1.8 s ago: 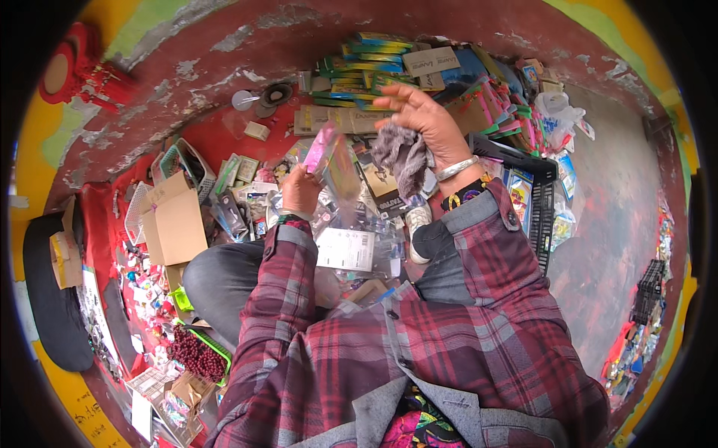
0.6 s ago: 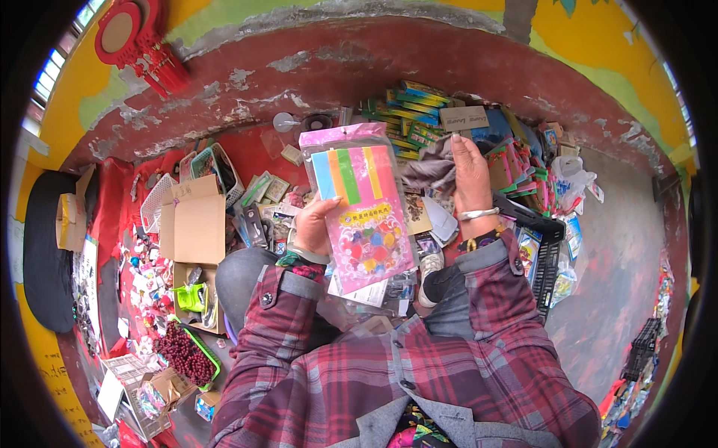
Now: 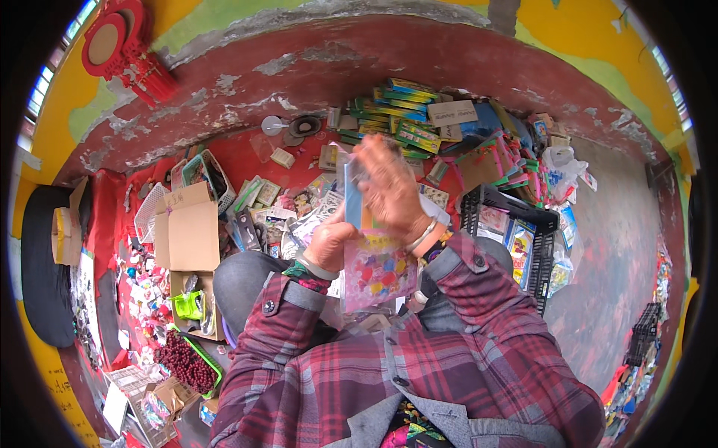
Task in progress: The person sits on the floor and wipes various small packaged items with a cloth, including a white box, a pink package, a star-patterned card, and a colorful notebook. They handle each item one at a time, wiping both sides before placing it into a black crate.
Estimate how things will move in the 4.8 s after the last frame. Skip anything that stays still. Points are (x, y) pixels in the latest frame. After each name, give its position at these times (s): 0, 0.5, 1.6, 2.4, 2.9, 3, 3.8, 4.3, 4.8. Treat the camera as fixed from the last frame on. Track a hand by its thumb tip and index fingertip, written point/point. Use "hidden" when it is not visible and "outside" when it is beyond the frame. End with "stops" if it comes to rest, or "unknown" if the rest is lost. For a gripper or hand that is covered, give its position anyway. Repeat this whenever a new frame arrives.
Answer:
pink package of colored paper: (372, 230) (360, 217) (375, 246) (370, 235) (371, 232) (351, 213) (341, 192) (345, 203) (356, 207)
gray cloth: (361, 174) (372, 157) (425, 153) (350, 195) (355, 201) (343, 190) (335, 214) (415, 155) (408, 177)
left hand: (358, 229)/(367, 196) (337, 219)/(347, 183) (343, 252)/(362, 220) (343, 233)/(355, 201) (344, 225)/(356, 194) (325, 205)/(341, 181) (296, 188)/(323, 174) (298, 193)/(320, 179) (314, 200)/(328, 180)
right hand: (360, 188)/(356, 153) (354, 200)/(343, 169) (455, 122)/(424, 124) (359, 206)/(352, 188) (366, 199)/(359, 183) (353, 214)/(342, 196) (327, 246)/(311, 221) (434, 134)/(409, 126) (402, 165)/(398, 137)

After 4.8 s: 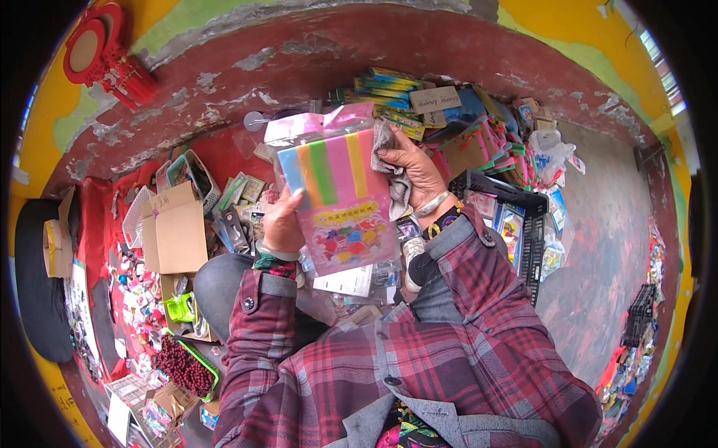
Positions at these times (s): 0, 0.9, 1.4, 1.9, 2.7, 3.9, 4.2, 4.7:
pink package of colored paper: (339, 196) (352, 191) (342, 188) (329, 185) (367, 223) (303, 187) (309, 190) (338, 194)
gray cloth: (390, 162) (387, 154) (389, 152) (422, 119) (359, 176) (438, 137) (429, 130) (378, 157)
left hand: (296, 190)/(309, 171) (308, 175)/(302, 167) (289, 149)/(298, 136) (311, 162)/(317, 162) (343, 177)/(351, 171) (218, 152)/(233, 147) (233, 154)/(246, 147) (281, 155)/(290, 150)
right hand: (383, 150)/(378, 123) (377, 153)/(378, 137) (383, 142)/(383, 130) (429, 124)/(416, 111) (357, 183)/(362, 181) (447, 129)/(433, 119) (432, 132)/(420, 111) (376, 151)/(374, 137)

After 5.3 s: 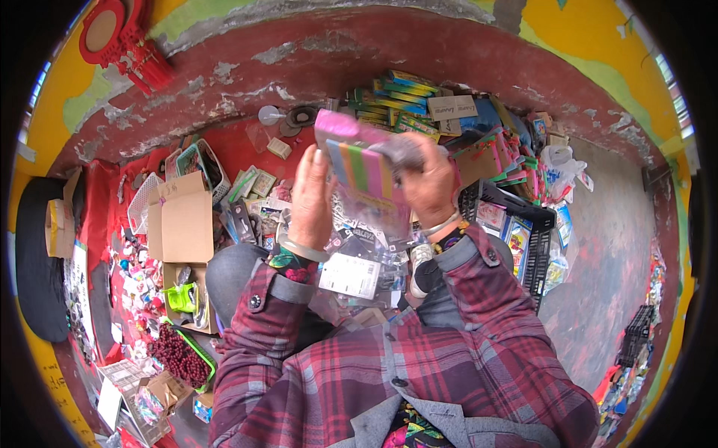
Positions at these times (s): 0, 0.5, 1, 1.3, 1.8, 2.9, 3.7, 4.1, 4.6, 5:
pink package of colored paper: (365, 179) (364, 168) (401, 182) (369, 227) (371, 198) (384, 205) (371, 204) (378, 205) (369, 195) (361, 187)
gray cloth: (398, 155) (356, 204) (341, 190) (373, 164) (445, 143) (422, 151) (398, 180) (352, 204) (450, 131) (422, 132)
left hand: (311, 155)/(322, 145) (298, 153)/(323, 142) (315, 163)/(355, 148) (360, 185)/(383, 169) (307, 162)/(335, 150) (367, 197)/(377, 185) (350, 190)/(366, 178) (362, 209)/(375, 194) (358, 202)/(368, 179) (326, 165)/(352, 154)
right hand: (392, 160)/(398, 140) (358, 205)/(348, 178) (337, 202)/(338, 156) (370, 152)/(377, 122) (452, 133)/(441, 117) (428, 137)/(423, 130) (396, 182)/(402, 140) (359, 193)/(346, 162) (468, 113)/(463, 110) (436, 127)/(418, 108)

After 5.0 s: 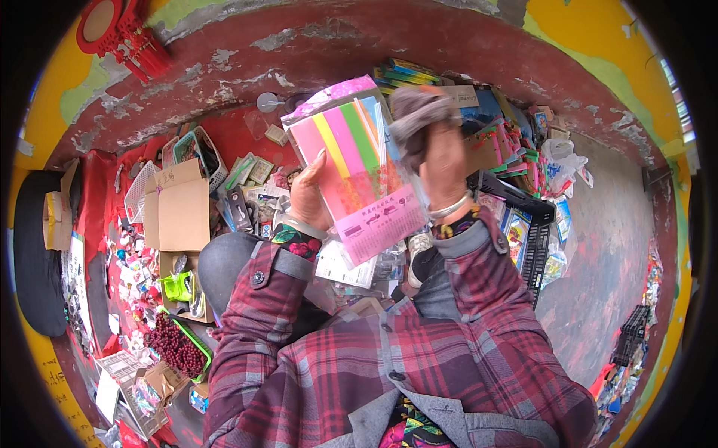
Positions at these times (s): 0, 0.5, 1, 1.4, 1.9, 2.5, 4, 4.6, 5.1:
pink package of colored paper: (357, 174) (323, 145) (341, 162) (342, 167) (316, 156) (301, 147) (366, 206) (365, 216) (364, 215)
gray cloth: (420, 118) (351, 191) (426, 124) (405, 139) (389, 162) (374, 166) (374, 163) (385, 153) (373, 154)
left hand: (321, 151)/(348, 140) (277, 140)/(315, 127) (285, 146)/(316, 130) (293, 148)/(316, 134) (266, 141)/(289, 124) (256, 147)/(275, 126) (357, 166)/(349, 147) (363, 172)/(357, 169) (358, 173)/(357, 174)
right hand: (434, 112)/(415, 93) (323, 222)/(301, 185) (446, 111)/(429, 105) (408, 135)/(390, 116) (385, 163)/(373, 148) (365, 161)/(355, 157) (383, 173)/(369, 160) (379, 158)/(372, 156) (371, 174)/(367, 167)

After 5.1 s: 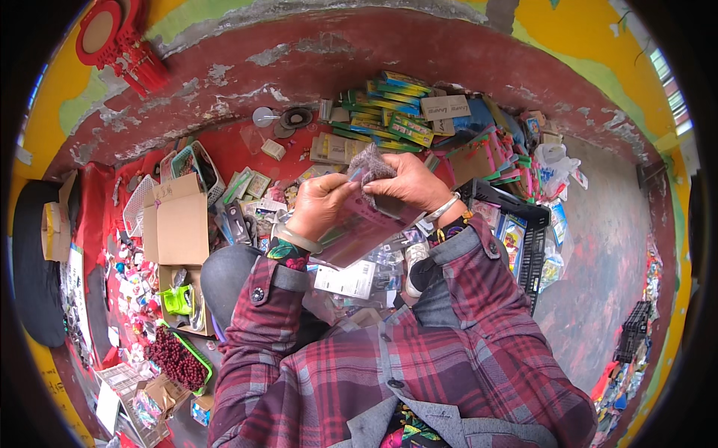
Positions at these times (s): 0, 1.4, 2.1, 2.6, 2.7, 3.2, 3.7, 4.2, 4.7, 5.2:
pink package of colored paper: (361, 226) (359, 222) (375, 225) (363, 215) (364, 210) (360, 212) (362, 188) (367, 167) (384, 176) (384, 198)
gray cloth: (369, 167) (426, 159) (338, 181) (398, 141) (415, 129) (418, 139) (421, 133) (335, 240) (327, 205) (379, 135)
left hand: (355, 186)/(354, 186) (329, 171)/(339, 166) (330, 170)/(347, 160) (311, 165)/(327, 152) (299, 164)/(317, 150) (302, 166)/(318, 153) (304, 162)/(301, 150) (305, 164)/(328, 155) (301, 158)/(349, 153) (350, 202)/(355, 159)
right hand: (368, 187)/(363, 180) (424, 163)/(418, 152) (335, 187)/(338, 155) (394, 143)/(397, 130) (410, 135)/(407, 131) (435, 135)/(405, 125) (402, 156)/(411, 126) (340, 246)/(322, 230) (345, 210)/(330, 170) (398, 149)/(395, 127)

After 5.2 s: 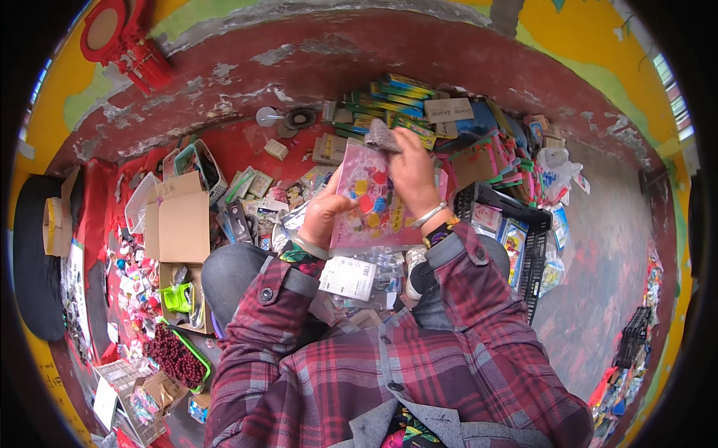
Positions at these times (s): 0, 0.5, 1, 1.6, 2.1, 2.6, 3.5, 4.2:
pink package of colored paper: (385, 199) (384, 216) (382, 185) (367, 167) (366, 168) (337, 163) (334, 144) (304, 132)
gray cloth: (381, 137) (374, 158) (388, 134) (356, 153) (335, 174) (445, 164) (402, 192) (442, 135)
left hand: (350, 203)/(356, 160) (365, 213)/(376, 173) (329, 175)/(351, 165) (297, 160)/(328, 147) (290, 163)/(318, 154) (242, 166)/(268, 148) (320, 168)/(340, 147) (302, 163)/(307, 139)
right hand: (400, 150)/(397, 129) (377, 165)/(376, 147) (392, 150)/(397, 127) (370, 174)/(365, 143) (363, 184)/(351, 157) (460, 126)/(433, 127) (398, 152)/(387, 147) (459, 130)/(448, 112)

